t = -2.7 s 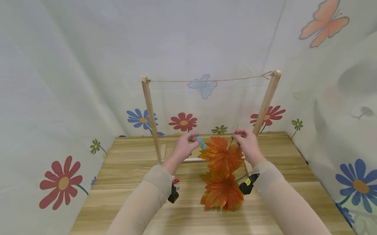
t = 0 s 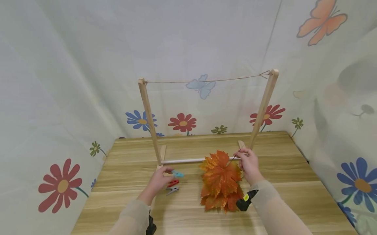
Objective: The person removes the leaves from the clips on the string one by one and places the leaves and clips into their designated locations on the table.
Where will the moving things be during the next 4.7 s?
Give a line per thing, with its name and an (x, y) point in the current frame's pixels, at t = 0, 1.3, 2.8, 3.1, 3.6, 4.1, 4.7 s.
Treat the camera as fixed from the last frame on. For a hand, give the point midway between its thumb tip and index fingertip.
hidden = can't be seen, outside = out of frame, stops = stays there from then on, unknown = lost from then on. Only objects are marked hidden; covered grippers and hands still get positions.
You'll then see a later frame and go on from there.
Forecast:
light blue clothespin: (178, 174) (175, 192) (174, 197) stops
orange maple leaf: (221, 173) (220, 178) (220, 188) (219, 190) stops
left hand: (172, 172) (169, 188) (167, 195) (167, 194) (167, 195) (168, 194) (168, 192)
right hand: (233, 151) (234, 158) (231, 167) (231, 170) (231, 171) (233, 171) (240, 169)

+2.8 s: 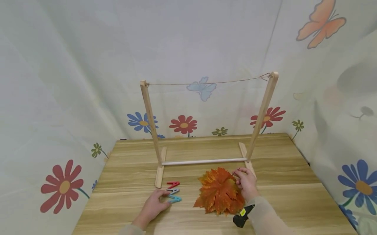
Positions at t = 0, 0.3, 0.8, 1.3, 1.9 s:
right hand: (232, 169) (232, 172) (231, 173) (233, 172) (241, 171)

